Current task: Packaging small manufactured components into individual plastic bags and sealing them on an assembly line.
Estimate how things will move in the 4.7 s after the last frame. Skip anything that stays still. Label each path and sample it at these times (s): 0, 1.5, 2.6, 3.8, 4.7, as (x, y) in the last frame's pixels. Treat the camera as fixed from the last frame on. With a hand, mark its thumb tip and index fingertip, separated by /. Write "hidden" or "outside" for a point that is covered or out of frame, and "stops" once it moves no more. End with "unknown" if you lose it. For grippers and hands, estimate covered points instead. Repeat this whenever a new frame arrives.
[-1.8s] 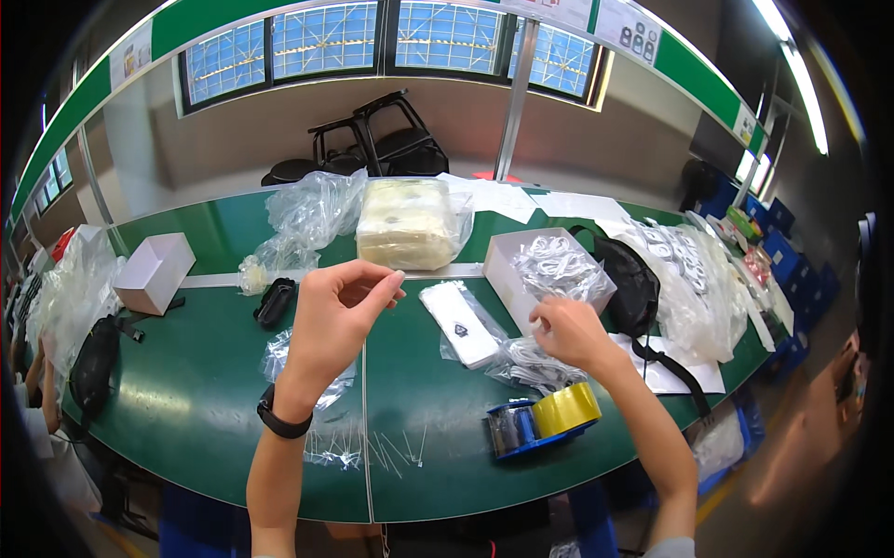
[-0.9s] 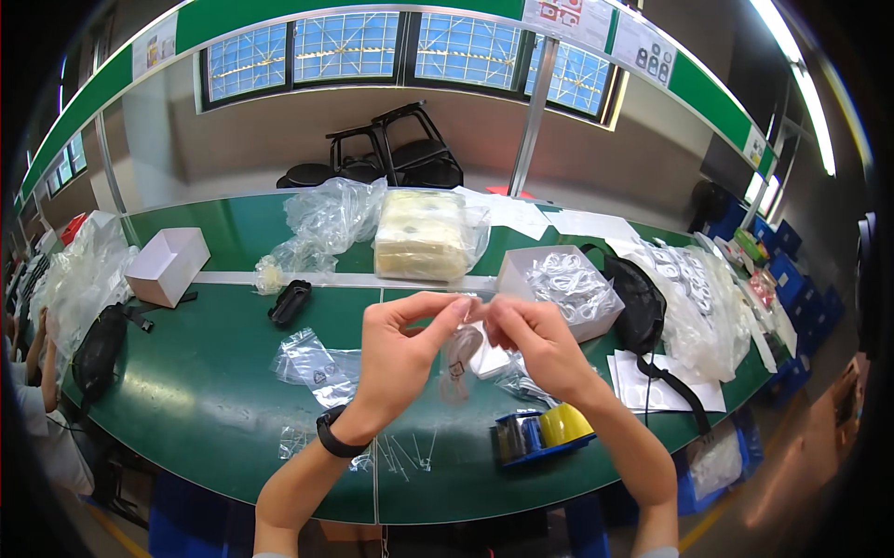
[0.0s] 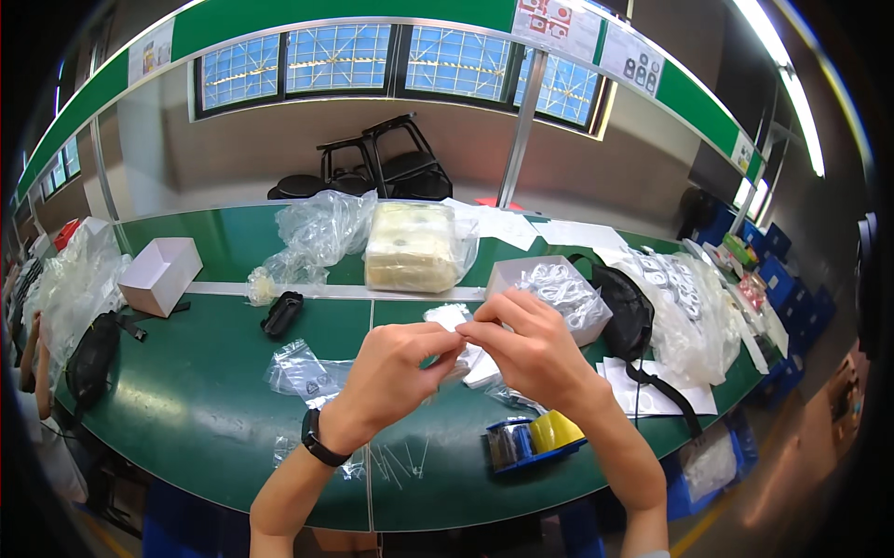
white coiled cable in clear bag: (450, 368) (383, 339) (448, 370) (488, 427) (565, 288)
left hand: (456, 353)/(460, 341) (382, 290)/(389, 275) (447, 331)/(454, 316) (447, 415)/(477, 402) (440, 340)/(443, 335)
right hand: (480, 342)/(470, 328) (422, 460)/(421, 454) (480, 348)/(473, 340) (520, 406)/(507, 396) (579, 275)/(580, 269)

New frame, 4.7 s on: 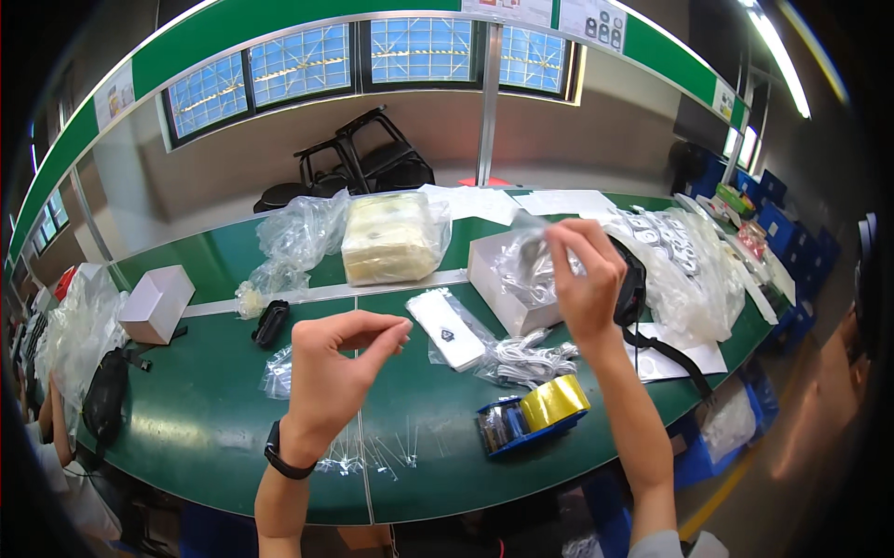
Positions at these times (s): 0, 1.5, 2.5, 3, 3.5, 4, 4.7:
white coiled cable in clear bag: hidden (392, 317) (403, 339) (431, 336) (417, 352) (421, 370) (411, 379)
left hand: (400, 330)/(403, 324) (373, 280)/(384, 266) (403, 309)/(417, 308) (411, 315)/(417, 308) (416, 318)/(426, 310) (422, 336)/(429, 324) (414, 336)/(418, 331)
right hand: (546, 244)/(545, 238) (388, 344)/(399, 322) (420, 328)/(429, 286) (443, 300)/(451, 299) (435, 322)/(428, 303) (438, 328)/(434, 316) (438, 319)/(442, 314)

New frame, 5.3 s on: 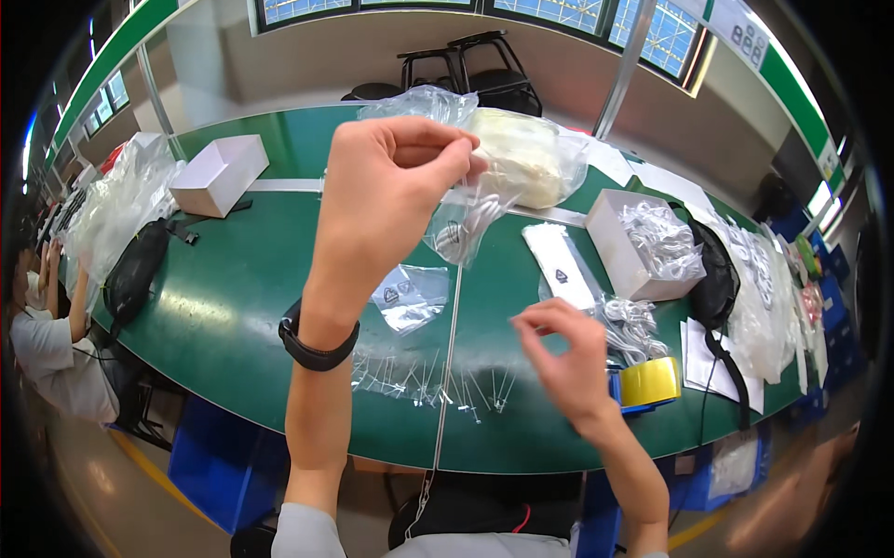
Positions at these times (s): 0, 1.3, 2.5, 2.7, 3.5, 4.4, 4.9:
white coiled cable in clear bag: (469, 220) (465, 221) (537, 226) (539, 218) (557, 267) (537, 254) (573, 258)
left hand: (467, 143)/(474, 146) (466, 145)/(475, 147) (514, 157)/(518, 136) (515, 173)/(518, 156) (484, 231)/(518, 201) (513, 221)/(510, 185) (532, 221)/(527, 215)
right hand: (526, 329)/(520, 322) (445, 398)/(446, 387) (543, 168)/(545, 169) (553, 169)/(552, 170) (608, 245)/(583, 216) (556, 226)/(569, 214) (618, 234)/(623, 228)

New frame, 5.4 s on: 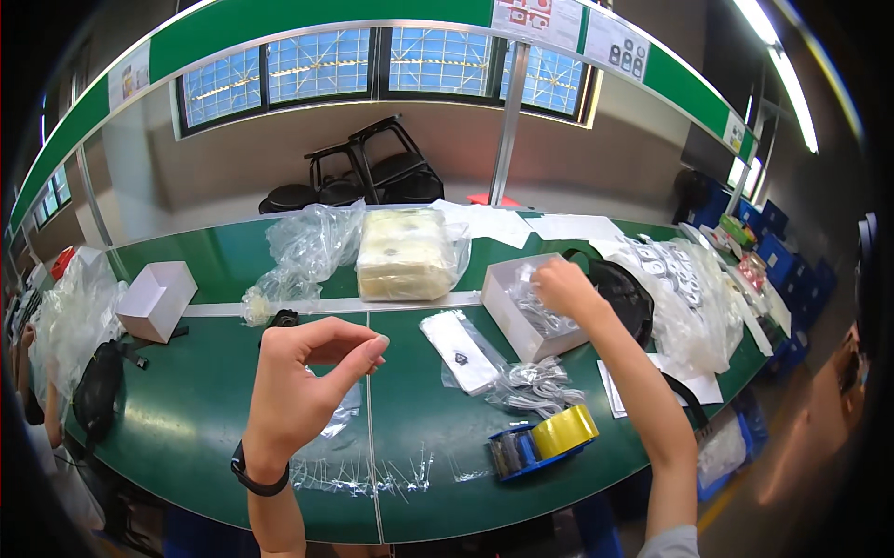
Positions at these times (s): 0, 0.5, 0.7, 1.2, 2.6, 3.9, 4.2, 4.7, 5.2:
white coiled cable in clear bag: hidden (520, 376) (519, 364) (420, 324) (416, 352) (414, 369) (419, 368) (350, 340) (274, 337)
left hand: (379, 344)/(378, 343) (394, 360)/(393, 349) (422, 364)/(412, 342) (411, 310)/(424, 297) (419, 320)/(426, 311) (404, 335)/(403, 335) (406, 335)/(403, 337) (326, 285)/(329, 288) (239, 267)/(249, 257)
right hand: (538, 277)/(540, 275) (535, 378)/(539, 367) (512, 352)/(526, 343) (416, 333)/(420, 262) (437, 322)/(428, 301) (425, 328)/(425, 321) (428, 323)/(424, 323) (442, 282)/(430, 282) (339, 457)/(338, 452)

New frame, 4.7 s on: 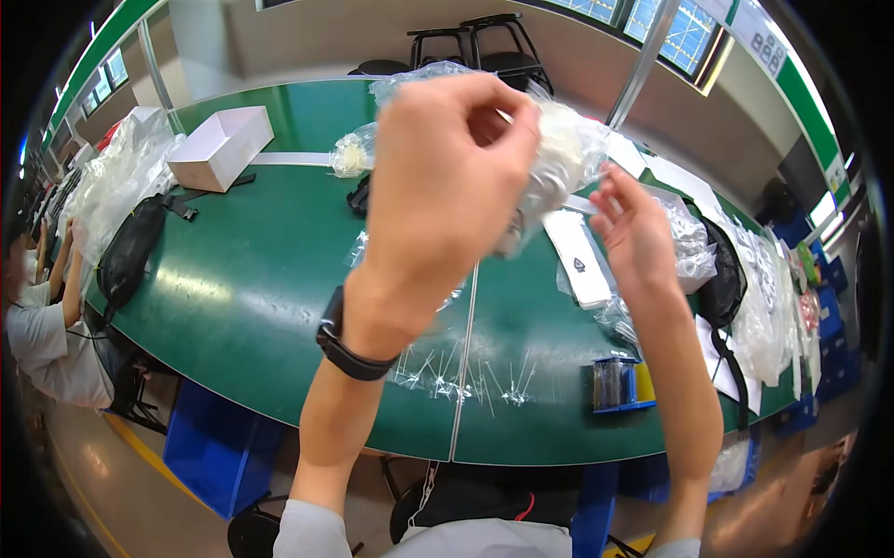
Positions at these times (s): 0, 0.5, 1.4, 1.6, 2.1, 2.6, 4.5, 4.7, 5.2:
white coiled cable in clear bag: (538, 195) (429, 166) (425, 172) (453, 174) (576, 229) (620, 264) (630, 333) (651, 257) hidden
left hand: (532, 115)/(523, 124) (415, 54)/(422, 53) (417, 59)/(427, 57) (455, 74)/(459, 79) (582, 152)/(577, 155) (622, 212)/(624, 197) (632, 293)/(640, 284) (617, 256)/(621, 246) (611, 226)/(606, 224)
right hand: (616, 173)/(597, 169) (425, 347)/(426, 341) (447, 376)/(429, 353) (464, 383)/(443, 362) (574, 246)/(589, 190) (645, 233)/(646, 232) (638, 315)/(624, 294) (663, 229)/(659, 219) (619, 303)/(628, 291)

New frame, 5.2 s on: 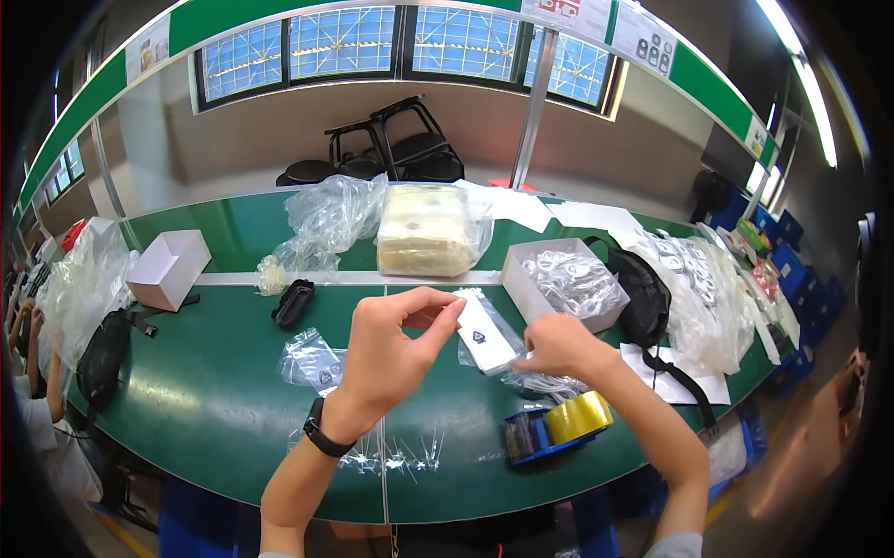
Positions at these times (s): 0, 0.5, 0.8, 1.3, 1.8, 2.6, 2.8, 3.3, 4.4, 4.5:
white coiled cable in clear bag: (534, 379) (485, 340) (469, 346) (465, 307) (470, 347) (456, 349) (461, 350) (462, 335) (312, 259) (314, 266)
left hand: (457, 308)/(459, 306) (458, 307)/(457, 299) (475, 303)/(500, 342) (476, 309)/(463, 314) (483, 319)/(486, 298) (466, 303)/(472, 290) (471, 313)/(475, 293) (459, 312)/(462, 301) (280, 217)/(294, 207) (279, 220)/(295, 209)
right hand: (529, 358)/(538, 345) (493, 345)/(486, 335) (494, 327)/(472, 298) (499, 272)/(498, 276) (485, 294)/(497, 299) (481, 302)/(478, 285) (481, 306)/(481, 291) (482, 291)/(483, 285) (371, 453)/(365, 448) (372, 465)/(365, 459)

